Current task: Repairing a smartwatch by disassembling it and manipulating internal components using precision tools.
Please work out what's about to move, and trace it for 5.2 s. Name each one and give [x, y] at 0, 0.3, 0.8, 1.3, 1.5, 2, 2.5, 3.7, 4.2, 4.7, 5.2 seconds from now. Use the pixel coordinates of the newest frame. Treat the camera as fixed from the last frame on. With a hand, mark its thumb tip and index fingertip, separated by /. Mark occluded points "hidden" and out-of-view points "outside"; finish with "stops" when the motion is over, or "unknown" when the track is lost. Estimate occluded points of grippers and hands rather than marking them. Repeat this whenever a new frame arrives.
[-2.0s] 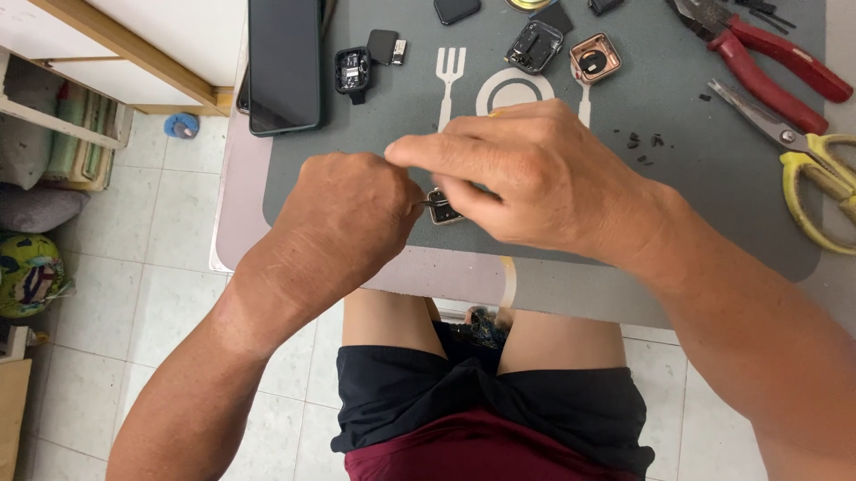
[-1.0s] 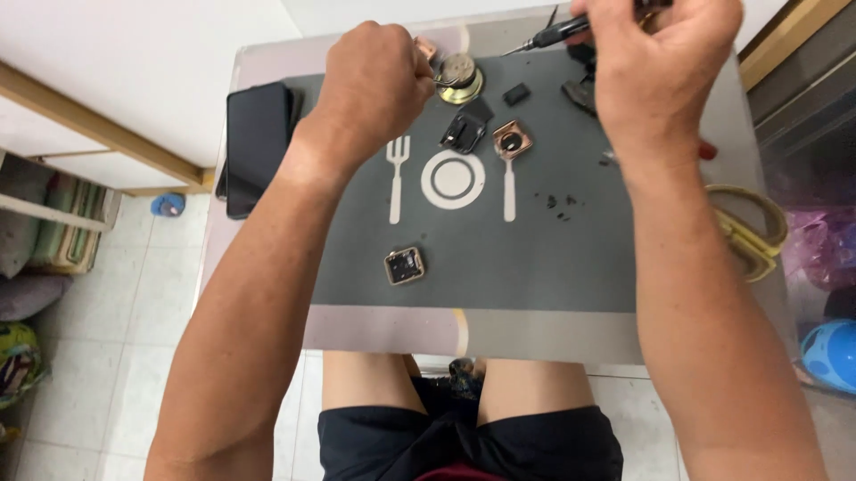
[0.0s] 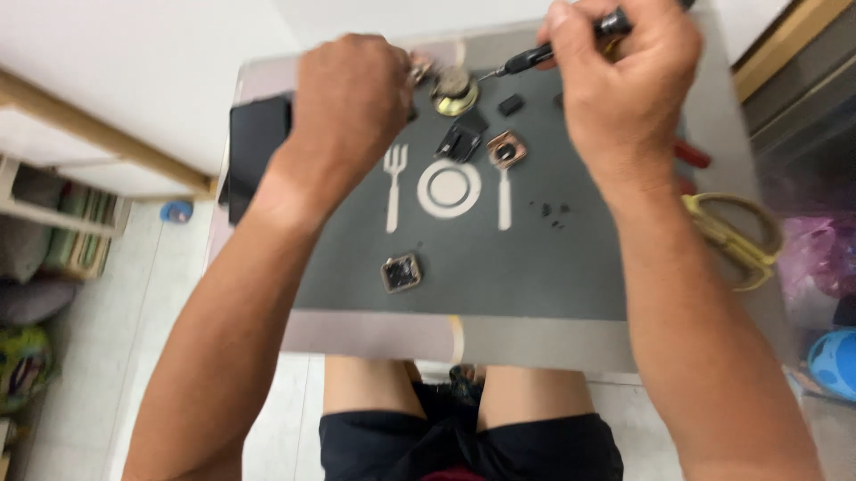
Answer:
curved metal tweezers: [328, 186] [292, 219] [313, 286] [314, 274] [316, 274] [315, 259] [314, 242] stops
black precision screwdriver: [568, 43] [442, 187] [403, 234] [397, 241] [396, 243] [357, 255] [344, 263] hidden [355, 254] [360, 256] [351, 259]
left hand: [420, 65]/[390, 97] [307, 221]/[299, 201] [338, 276]/[335, 270] [337, 269]/[333, 260] [351, 267]/[332, 250] [403, 288]/[393, 251] [398, 291]/[391, 267] [400, 290]/[392, 259] stops
right hand: [563, 1]/[574, 34] [423, 164]/[389, 146] [387, 233]/[360, 213] [380, 239]/[354, 225] [377, 241]/[348, 226] [354, 244]/[302, 242] [327, 257]/[294, 258] [339, 245]/[292, 250] [333, 243]/[307, 240] [350, 243]/[314, 246] [355, 253]/[290, 250]

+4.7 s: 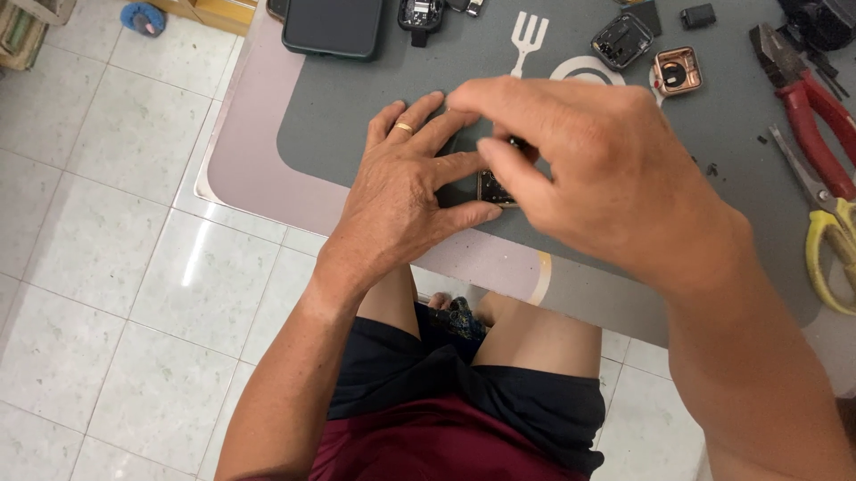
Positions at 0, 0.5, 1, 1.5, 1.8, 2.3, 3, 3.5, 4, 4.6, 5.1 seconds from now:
black precision screwdriver: [522, 148] [514, 148] [527, 142] [518, 147] [522, 143] [540, 128] [527, 140] [520, 152] [519, 169] stops
left hand: [499, 210]/[503, 164] [499, 210]/[503, 164] [500, 213]/[505, 164] [503, 205]/[503, 172] [501, 211]/[498, 173] [499, 213]/[495, 166] [501, 210]/[498, 166] [501, 205]/[482, 179] [500, 202]/[506, 157] [506, 207]/[502, 168] [504, 210]/[494, 175]
right hand: [510, 126]/[463, 113] [512, 142]/[435, 105] [500, 115]/[464, 120] [527, 149]/[458, 120] [539, 153]/[464, 120] [519, 112]/[488, 117] [532, 137]/[460, 118] [481, 138]/[460, 124] [529, 164]/[436, 147] [514, 147]/[451, 137] [499, 133]/[455, 136]

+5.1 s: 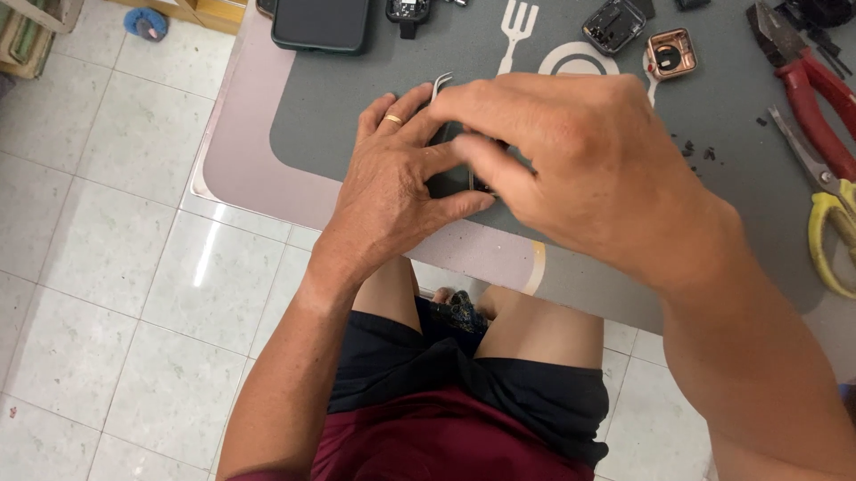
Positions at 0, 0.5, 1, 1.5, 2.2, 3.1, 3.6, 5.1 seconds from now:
curved metal tweezers: [436, 94] [436, 94] [436, 94] [436, 94] [421, 136] [439, 183] [461, 178] [470, 176]
black precision screwdriver: [501, 152] [496, 151] [491, 149] [499, 128] [507, 128] [515, 139] [516, 130] [534, 122]
left hand: [493, 197]/[483, 162] [490, 190]/[483, 153] [489, 190]/[489, 147] [490, 201]/[483, 159] [435, 148]/[430, 97] [423, 175]/[377, 211] [435, 161]/[402, 181] [401, 164]/[406, 199]
right hand: [477, 116]/[432, 119] [476, 134]/[427, 119] [509, 145]/[411, 115] [499, 116]/[437, 98] [517, 129]/[438, 89] [509, 126]/[452, 89] [527, 124]/[471, 97] [534, 110]/[488, 86]

